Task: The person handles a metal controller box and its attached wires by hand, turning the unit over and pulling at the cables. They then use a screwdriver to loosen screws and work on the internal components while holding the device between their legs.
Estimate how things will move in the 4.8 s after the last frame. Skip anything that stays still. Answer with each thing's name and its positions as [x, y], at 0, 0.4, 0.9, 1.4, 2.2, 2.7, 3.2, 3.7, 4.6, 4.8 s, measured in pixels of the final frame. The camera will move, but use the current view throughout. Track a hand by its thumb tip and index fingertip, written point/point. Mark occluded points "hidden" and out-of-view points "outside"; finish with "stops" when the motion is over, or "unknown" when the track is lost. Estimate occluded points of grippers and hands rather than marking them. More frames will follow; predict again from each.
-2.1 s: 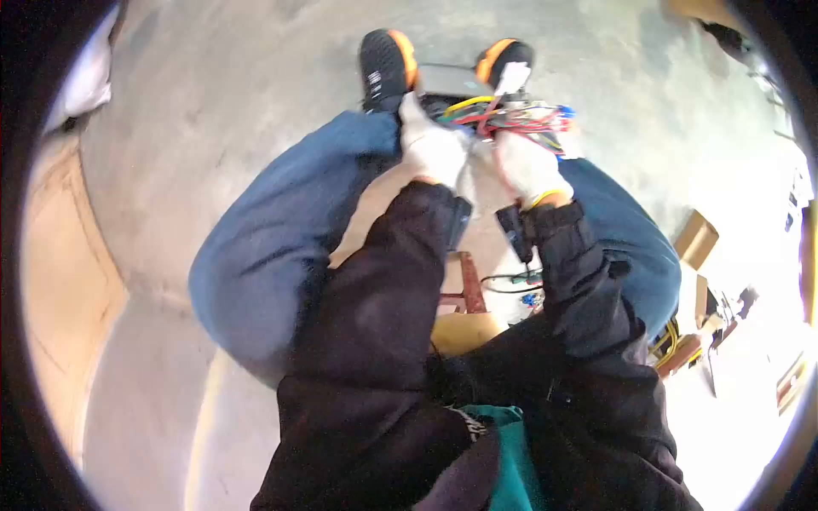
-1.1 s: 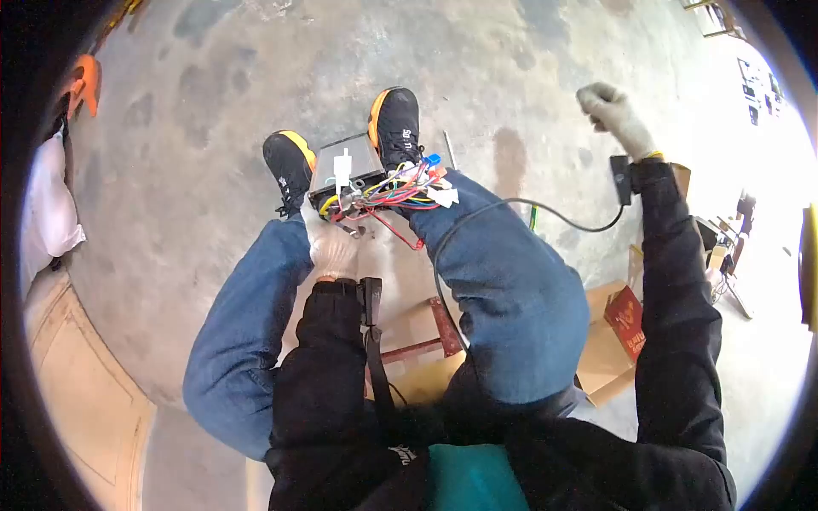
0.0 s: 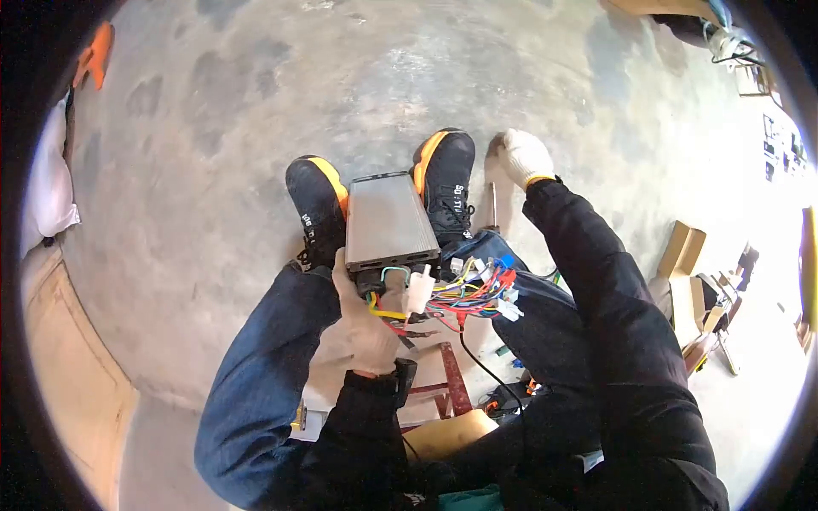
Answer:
metal controller box with colored wires: [390, 227] [386, 227] [387, 227] [387, 227] [388, 214] [387, 264] stops
left hand: [394, 276]/[353, 248] [344, 262]/[352, 244] [355, 265]/[351, 245] [400, 278]/[349, 248] [394, 236]/[359, 219] [389, 357]/[381, 336] outside outside outside/[310, 491] [330, 482]/[337, 467]
right hand: [499, 145]/[506, 142] [521, 142]/[526, 143] [494, 144]/[493, 145] [491, 142]/[493, 144] unknown

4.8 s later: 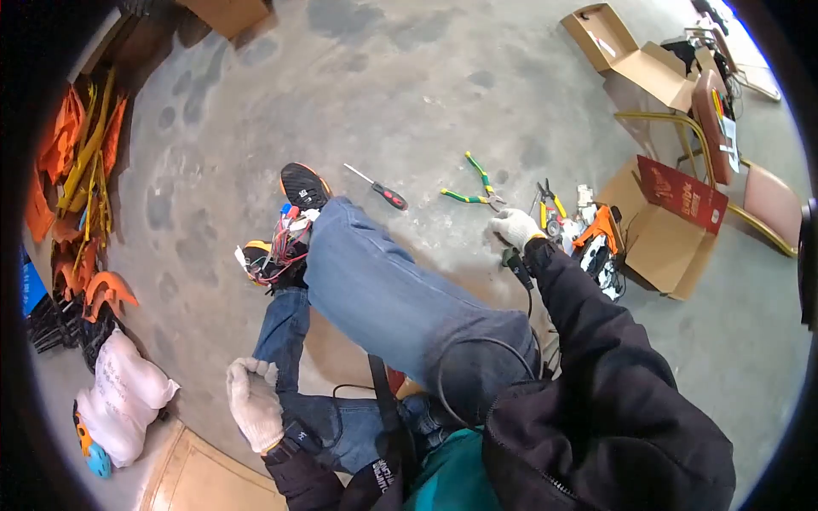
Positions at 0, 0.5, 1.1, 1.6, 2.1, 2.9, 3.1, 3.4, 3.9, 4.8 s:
red and black screwdriver: [521, 237] [521, 237] [521, 237] [518, 248] [519, 266] [492, 247] [476, 245] [442, 232] [431, 233] [440, 105]
left hand: [233, 368]/[246, 366] [245, 341]/[258, 342] [237, 340]/[249, 334] [232, 352]/[247, 343] [232, 348]/[245, 338] [229, 345]/[243, 335] [228, 347]/[242, 336] [228, 349]/[241, 338] [228, 347]/[242, 338] [243, 376]/[248, 369]
right hand: [494, 223]/[497, 229] [424, 201]/[431, 195] [443, 223]/[451, 214] [507, 258]/[512, 248] [508, 275]/[514, 267] [492, 255]/[481, 243] [476, 251]/[468, 240] [467, 241]/[462, 230] [462, 231]/[459, 222] [438, 144]/[439, 130]

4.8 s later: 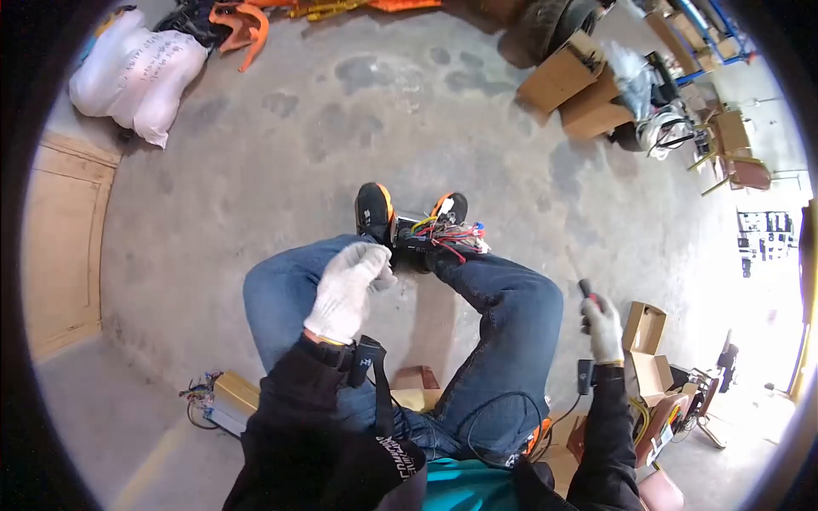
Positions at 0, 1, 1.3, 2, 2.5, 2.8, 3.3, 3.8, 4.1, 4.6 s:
red and black screwdriver: [584, 286] [444, 409] [443, 404] [433, 406] [427, 385] [455, 344] [436, 253] [424, 235] [417, 230] [407, 225]
small screw: hidden [377, 284] [381, 287] [381, 287] [403, 269] [417, 258] [403, 215] hidden hidden hidden
left hand: [377, 253]/[385, 255] [358, 283]/[376, 282] [356, 280]/[374, 278] [365, 281]/[382, 279] [386, 287]/[405, 285] [395, 285]/[406, 285] [426, 251]/[377, 224] [415, 242]/[386, 216] stops
right hand: [589, 302]/[586, 297] [477, 395]/[484, 353] [477, 396]/[483, 352] [473, 387]/[483, 348] [462, 373]/[476, 338] [482, 347]/[495, 316] [473, 294]/[487, 270] [445, 261]/[448, 233] [433, 251]/[432, 225] [422, 243]/[420, 218]

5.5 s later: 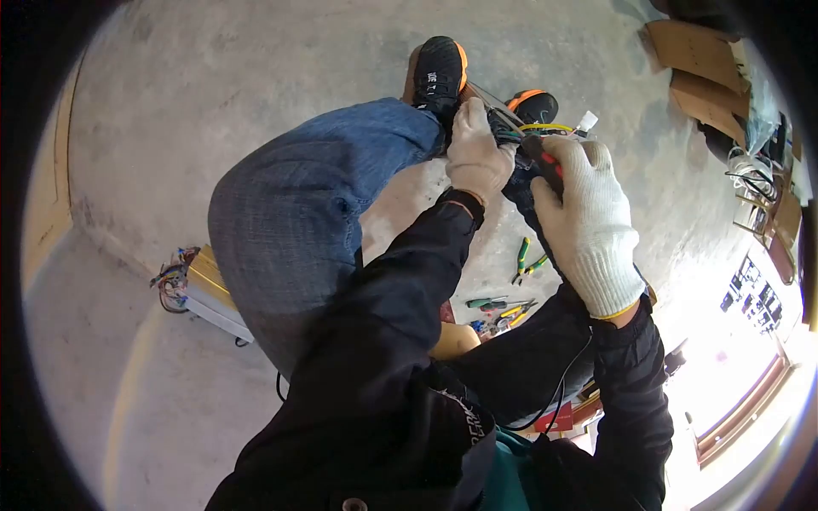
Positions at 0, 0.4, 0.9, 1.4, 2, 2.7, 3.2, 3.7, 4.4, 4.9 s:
red and black screwdriver: [532, 144] [518, 136] [504, 126] [506, 121] [513, 119] [525, 124] [522, 124] [512, 129] stops
left hand: [508, 141]/[481, 106] [510, 143]/[482, 108] [520, 141]/[476, 112] [512, 149]/[473, 110] [517, 138]/[473, 110] [512, 143]/[473, 105] [504, 144]/[473, 105] [503, 144]/[487, 95] [498, 141]/[468, 101] [506, 145]/[465, 106]
right hand: [546, 181]/[555, 145] [546, 178]/[539, 140] [532, 173]/[511, 135] [527, 152]/[528, 100] [536, 147]/[543, 88] [556, 147]/[559, 113] [548, 135]/[548, 108] [543, 167]/[533, 140] [537, 163]/[535, 138] [546, 171]/[543, 143]

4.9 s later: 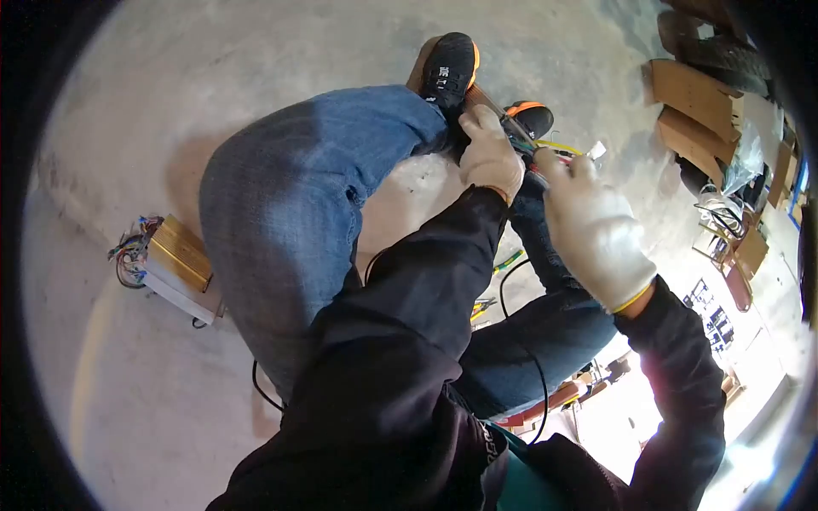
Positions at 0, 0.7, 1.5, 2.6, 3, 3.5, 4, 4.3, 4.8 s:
metal controller box with colored wires: [510, 130] [512, 133] [512, 131] [510, 130] [510, 130] [507, 129] [503, 129] [510, 143] [509, 147]
red and black screwdriver: [536, 148] [557, 144] [536, 148] [558, 147] [553, 147] [554, 153] [560, 158] [685, 274] [580, 335]
left hand: [508, 152]/[477, 108] [509, 153]/[484, 118] [507, 150]/[479, 111] [513, 153]/[486, 113] [509, 150]/[488, 115] [512, 151]/[477, 111] [510, 147]/[484, 124] [492, 159]/[464, 131] [493, 247]/[478, 215]
right hand: [558, 190]/[560, 164] [580, 152]/[565, 152] [550, 181]/[555, 155] [572, 159]/[565, 157] [566, 163]/[555, 159] [568, 170]/[557, 169] [574, 179]/[558, 172] [680, 312]/[666, 285] [588, 337]/[575, 331]

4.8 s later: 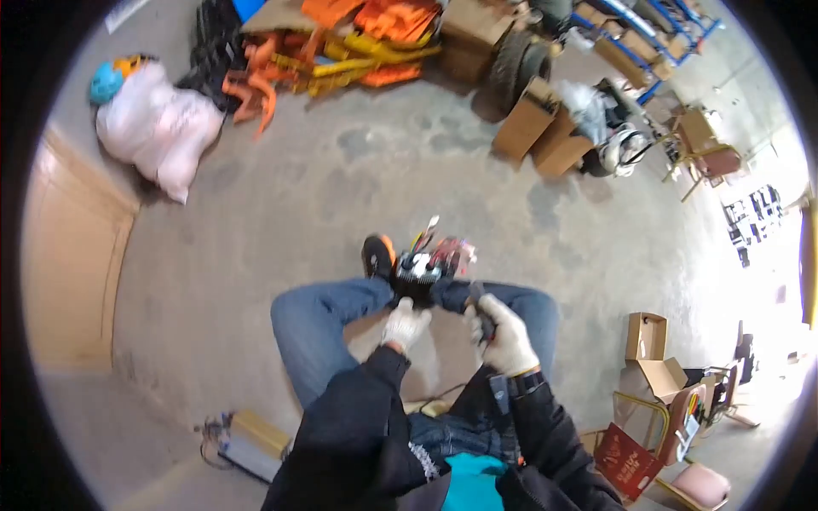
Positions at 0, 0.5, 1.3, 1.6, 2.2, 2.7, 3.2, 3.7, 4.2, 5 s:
red and black screwdriver: [481, 304] [485, 325] [468, 312] [470, 310] [469, 311] [470, 312] [469, 305] [483, 293] [493, 266] [481, 267]
left hand: [429, 317]/[415, 309] [387, 281]/[390, 282] [378, 306]/[381, 308] [378, 304]/[382, 309] [377, 304]/[382, 309] [381, 304]/[384, 310] [377, 286]/[381, 292] [383, 289]/[382, 293] [404, 331]/[404, 334] [410, 326]/[408, 331]
right hand: [486, 299]/[475, 304] [487, 309]/[476, 321] [471, 314]/[460, 322] [471, 314]/[462, 321] [469, 316]/[460, 321] [479, 310]/[469, 324] [475, 299]/[464, 310] [480, 291]/[474, 293] [488, 267]/[485, 271] [466, 275]/[473, 275]

